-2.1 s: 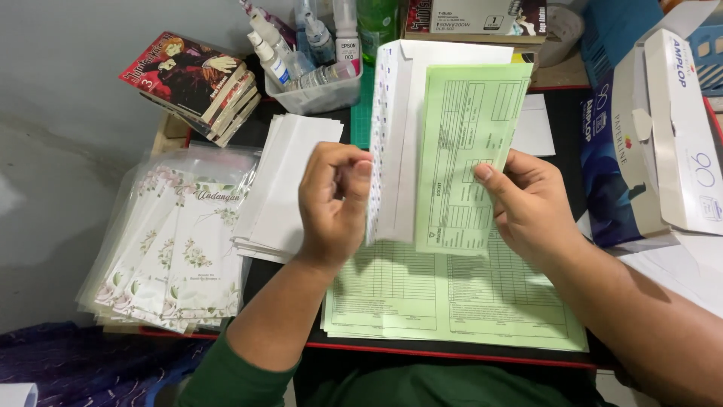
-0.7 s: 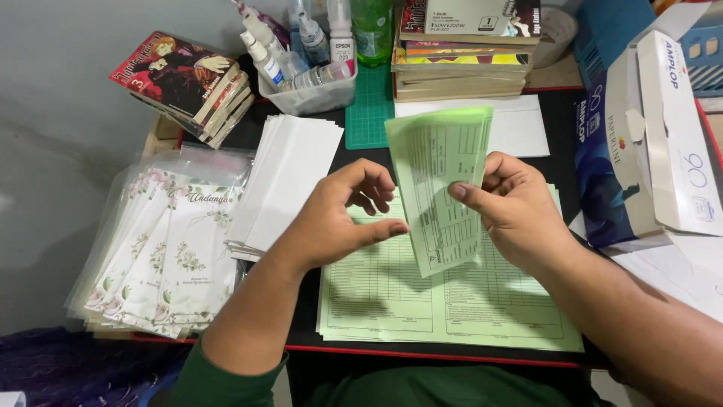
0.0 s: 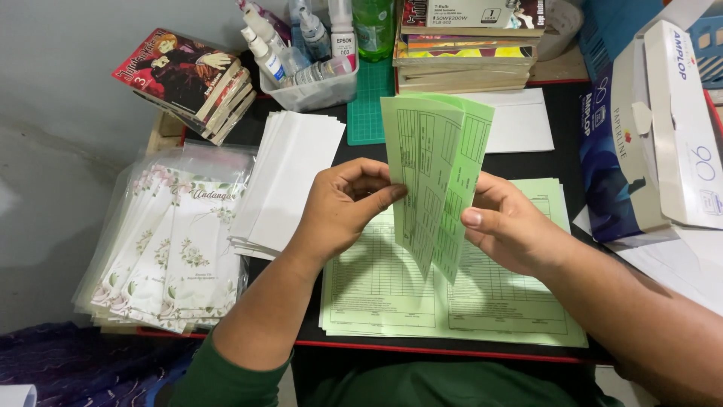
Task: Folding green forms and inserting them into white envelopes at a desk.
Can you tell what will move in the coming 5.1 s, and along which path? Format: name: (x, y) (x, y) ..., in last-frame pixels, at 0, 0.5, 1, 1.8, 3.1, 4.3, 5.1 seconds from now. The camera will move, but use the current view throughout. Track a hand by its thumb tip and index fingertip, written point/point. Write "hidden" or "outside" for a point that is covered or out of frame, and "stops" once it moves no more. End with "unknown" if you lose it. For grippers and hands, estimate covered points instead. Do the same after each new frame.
green printed form: (436, 183) (435, 183) (436, 184) (451, 230) (447, 264) stops
left hand: (412, 189)/(403, 175) (399, 182)/(392, 177) (358, 161)/(368, 153) (283, 212)/(264, 189) (417, 288)/(407, 239) (447, 321)/(406, 213) (427, 273)/(371, 190)
right hand: (461, 213)/(433, 190) (466, 200)/(447, 154) (467, 171)/(477, 153) (638, 210)/(662, 253) (480, 291)/(492, 218) (479, 287)/(493, 221) (466, 266)/(497, 189)

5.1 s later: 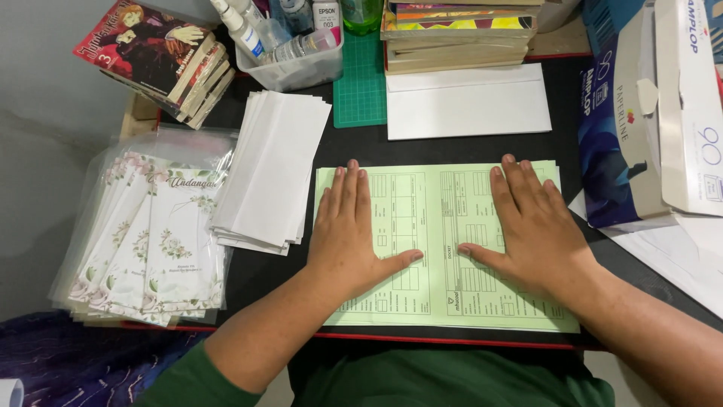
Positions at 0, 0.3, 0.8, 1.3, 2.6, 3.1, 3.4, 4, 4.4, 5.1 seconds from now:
white envelope: (468, 103) (468, 103) (471, 101) (483, 117) (460, 129) (465, 131) (492, 105) (442, 109) (427, 142) (281, 155)
green printed form: hidden hidden hidden hidden hidden (402, 120) (362, 97) (492, 157) (482, 172) (480, 162)
left hand: (421, 256)/(362, 171) (414, 254)/(349, 170) (428, 185)/(412, 142) (387, 140)/(388, 116) (409, 158)/(421, 148) (402, 157)/(388, 161) (330, 105)/(344, 94) (382, 160)/(381, 143) (399, 165)/(383, 144) (257, 155)/(239, 134)
right hand: (461, 248)/(494, 168) (470, 236)/(509, 164) (480, 144)/(472, 112) (513, 107)/(506, 118) (489, 160)/(486, 151) (487, 157)/(482, 138) (518, 133)/(503, 116) (504, 148)/(493, 129) (487, 142)/(480, 140) (497, 149)/(484, 115)

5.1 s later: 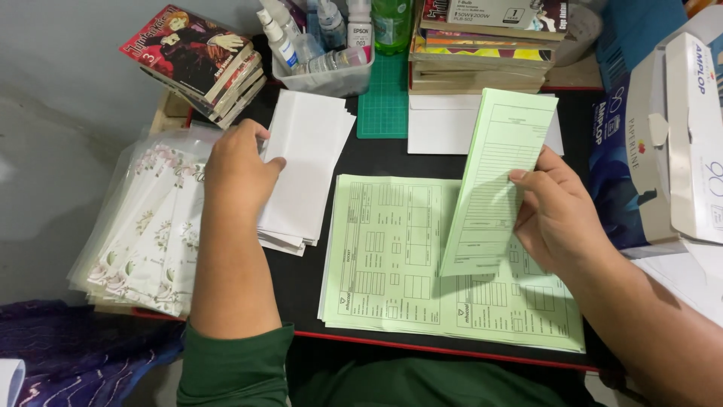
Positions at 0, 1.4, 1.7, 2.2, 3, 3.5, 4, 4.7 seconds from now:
green printed form: (495, 184) (449, 185) (471, 187) (488, 117) (442, 258) (448, 260) stops
left hand: (280, 162)/(265, 141) (433, 196)/(421, 194) (432, 198)/(427, 189) (336, 137)/(329, 154) (339, 256)/(328, 224) (353, 253)/(318, 214) (456, 290)/(456, 210) (423, 286)/(380, 198)
right hand: (512, 174)/(501, 141) (486, 228)/(466, 167) (473, 207)/(470, 176) (664, 144)/(659, 137) (552, 263)/(574, 234) (547, 272)/(587, 228) (453, 278)/(457, 211) (482, 277)/(511, 208)

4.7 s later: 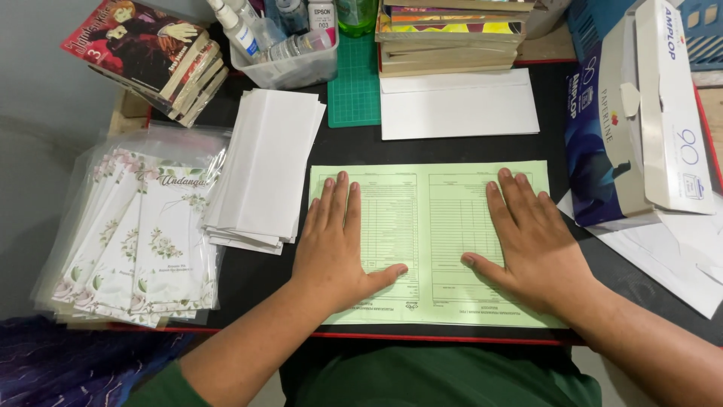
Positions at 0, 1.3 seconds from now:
left hand: (405, 272)/(356, 186) (420, 263)/(378, 195)
right hand: (464, 258)/(489, 187) (465, 245)/(464, 198)

